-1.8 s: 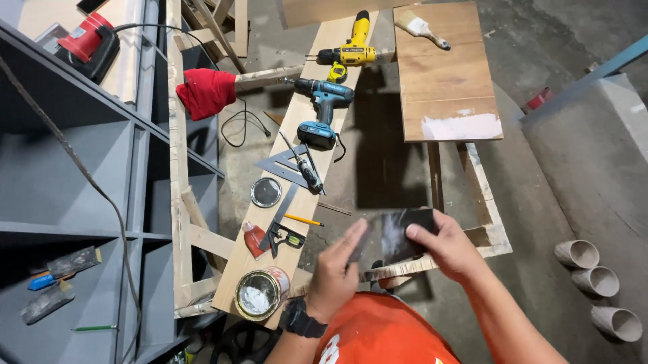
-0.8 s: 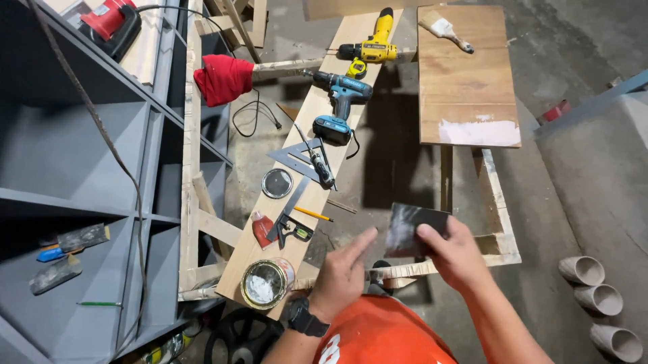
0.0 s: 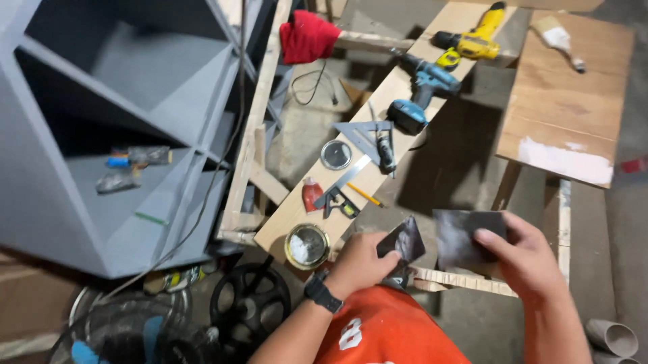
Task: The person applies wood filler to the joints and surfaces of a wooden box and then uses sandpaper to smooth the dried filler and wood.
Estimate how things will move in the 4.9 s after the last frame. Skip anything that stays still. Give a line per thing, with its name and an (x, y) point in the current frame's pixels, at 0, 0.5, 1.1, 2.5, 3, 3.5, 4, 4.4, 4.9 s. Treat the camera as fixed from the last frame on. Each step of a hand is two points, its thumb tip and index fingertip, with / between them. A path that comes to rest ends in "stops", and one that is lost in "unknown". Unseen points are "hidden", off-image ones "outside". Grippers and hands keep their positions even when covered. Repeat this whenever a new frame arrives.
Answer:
flat metal scraper blade: (403, 243) (259, 212) (274, 239) (257, 242) (255, 241) (256, 240) (258, 244) (270, 249) (260, 249)
flat metal scraper blade: (469, 239) (388, 228) (362, 191) (350, 163) (348, 171) (343, 169) (350, 231) (347, 243) (334, 244)
left hand: (395, 252)/(388, 258) (257, 221)/(257, 231) (272, 258)/(264, 237) (253, 259)/(247, 263) (253, 258)/(251, 261) (254, 255)/(251, 259) (248, 259)/(245, 266) (256, 253)/(265, 243) (245, 253)/(258, 240)
right hand: (479, 234)/(477, 226) (405, 218)/(419, 212) (396, 189)/(391, 177) (376, 170)/(380, 168) (375, 177)/(380, 178) (374, 174)/(377, 174) (371, 215)/(367, 218) (371, 236)/(368, 235) (353, 234)/(358, 234)

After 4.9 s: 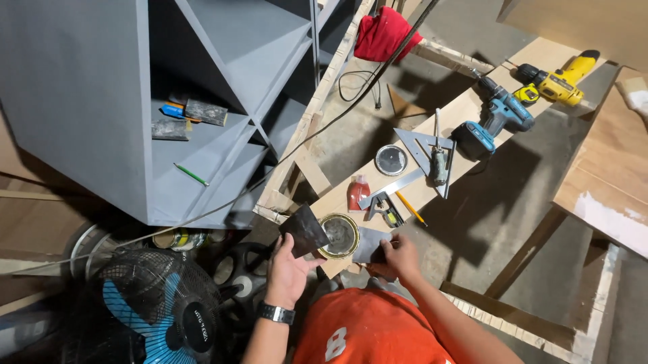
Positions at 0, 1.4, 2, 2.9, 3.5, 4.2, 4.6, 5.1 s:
flat metal scraper blade: (303, 232) (301, 233) (287, 237) (301, 201) (305, 199) (291, 210) (310, 220) (308, 227)
long screwdriver with grey handle: (437, 157) (437, 157) (445, 138) (367, 216) (338, 218) (388, 184) (407, 175) (401, 199)
left hand: (290, 232)/(300, 222) (281, 236)/(274, 233) (273, 245)/(261, 244) (292, 210)/(307, 205) (290, 212)/(305, 211) (285, 218)/(289, 222) (300, 224)/(307, 223) (296, 230)/(298, 233)
right hand: (383, 240)/(388, 241) (424, 194)/(428, 195) (444, 151)/(451, 146) (359, 225)/(367, 203) (336, 229)/(330, 208) (398, 179)/(403, 152) (435, 154)/(438, 137) (423, 199)/(434, 179)

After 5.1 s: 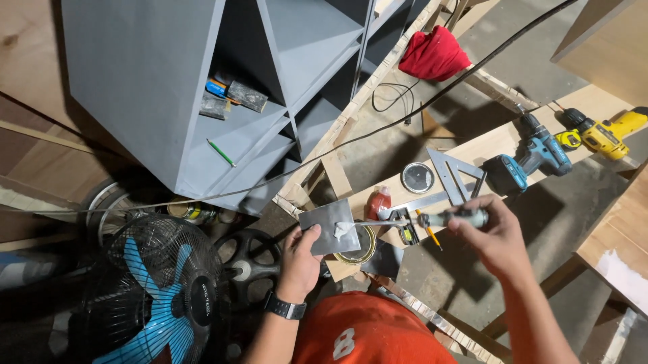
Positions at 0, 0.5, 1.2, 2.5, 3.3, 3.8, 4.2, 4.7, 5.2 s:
flat metal scraper blade: (329, 227) (334, 230) (351, 227) (308, 227) (319, 228) (315, 228) (310, 230) (304, 232) (325, 236)
long screwdriver with grey handle: (427, 219) (422, 237) (431, 260) (417, 214) (454, 204) (423, 197) (424, 211) (384, 199) (366, 172)
left hand: (317, 228)/(318, 232) (328, 239)/(324, 226) (342, 221)/(343, 217) (293, 221)/(301, 215) (304, 222)/(311, 216) (300, 223)/(304, 216) (295, 226)/(300, 218) (292, 227)/(302, 219) (314, 229)/(328, 224)
right hand: (449, 223)/(464, 206) (437, 251)/(433, 244) (443, 276)/(434, 246) (417, 231)/(416, 245) (446, 215)/(452, 224) (429, 210)/(428, 200) (428, 217)/(431, 216) (386, 214)/(386, 215) (364, 182)/(368, 188)

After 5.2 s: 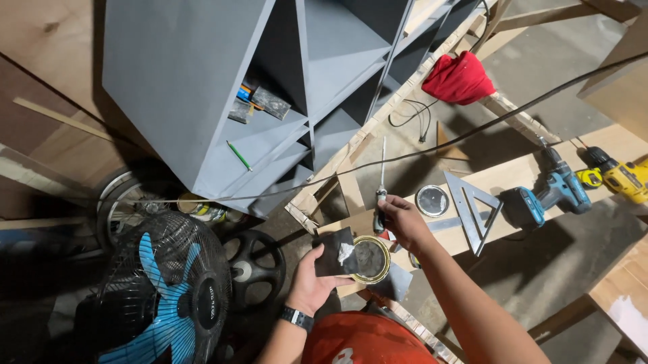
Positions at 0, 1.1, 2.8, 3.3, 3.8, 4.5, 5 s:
flat metal scraper blade: (335, 253) (336, 209) (300, 250) (320, 258) (317, 254) (326, 255) hidden
long screwdriver with grey handle: (382, 192) (370, 192) (336, 232) (341, 233) (336, 234) (342, 228) (334, 228)
round metal can lid: (431, 200) (431, 200) (431, 200) (431, 200) (435, 203) (445, 257) (413, 254)
left hand: (325, 245)/(339, 240) (330, 196)/(332, 196) (287, 241)/(298, 237) (306, 248)/(316, 252) (303, 248)/(308, 236) (328, 226)/(335, 239) (332, 233)/(337, 242)
right hand: (379, 202)/(382, 208) (381, 203)/(384, 200) (417, 261)/(409, 262) (415, 206)/(423, 172) (415, 199)/(418, 178) (459, 245)/(445, 225) (400, 249)/(414, 248)

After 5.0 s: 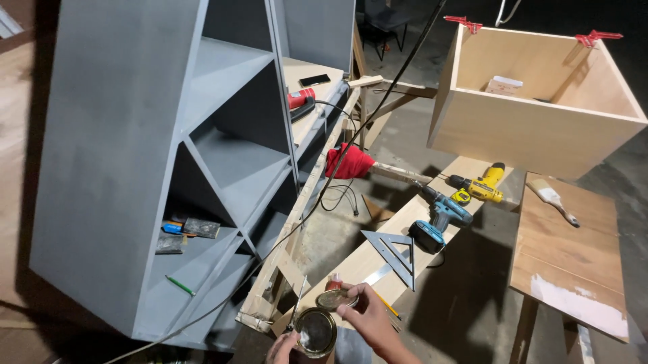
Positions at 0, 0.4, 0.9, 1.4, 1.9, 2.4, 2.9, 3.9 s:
flat metal scraper blade: hidden hidden hidden hidden hidden hidden (303, 352) outside
round metal can lid: (336, 299) (331, 314) (318, 331) (319, 330) (315, 329) stops
left hand: (292, 326)/(301, 334) (286, 330)/(292, 341) (295, 330)/(298, 344) (298, 331)/(293, 343) (299, 332)/(299, 325) (295, 328)/(295, 323) (292, 325)/(294, 326) (305, 332)/(293, 326)
right hand: (339, 306)/(350, 300) (324, 333)/(344, 316) (310, 355)/(314, 312) (316, 347)/(315, 306) (327, 309)/(330, 315) (311, 304)/(331, 312) (310, 303)/(326, 313) (374, 314)/(372, 316)

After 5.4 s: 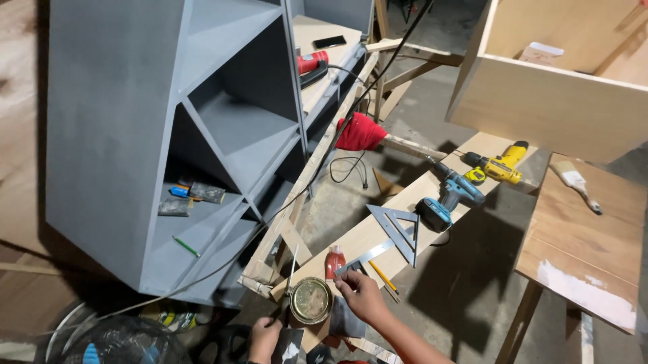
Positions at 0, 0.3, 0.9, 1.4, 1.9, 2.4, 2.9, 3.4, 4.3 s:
flat metal scraper blade: (289, 346) (290, 351) outside (301, 342) (299, 342) (299, 347) (297, 343) (304, 349) (328, 356)
long screwdriver with grey handle: (287, 291) (283, 291) (310, 288) (354, 269) (343, 275) (311, 263) (349, 277) (363, 292) (289, 277)
left hand: (280, 319)/(276, 322) (286, 320)/(284, 319) (300, 316)/(295, 301) (298, 300)/(285, 288) (294, 305)/(297, 314) (294, 304)/(285, 324) (289, 306)/(291, 307) (303, 314)/(285, 317) (318, 307)/(317, 309)
right hand: (337, 282)/(336, 285) (334, 284)/(333, 289) (313, 294)/(311, 292) (340, 276)/(345, 264) (330, 285)/(332, 271) (306, 273)/(305, 267) (336, 293)/(340, 274) (352, 307)/(352, 291) (286, 295)/(278, 275)

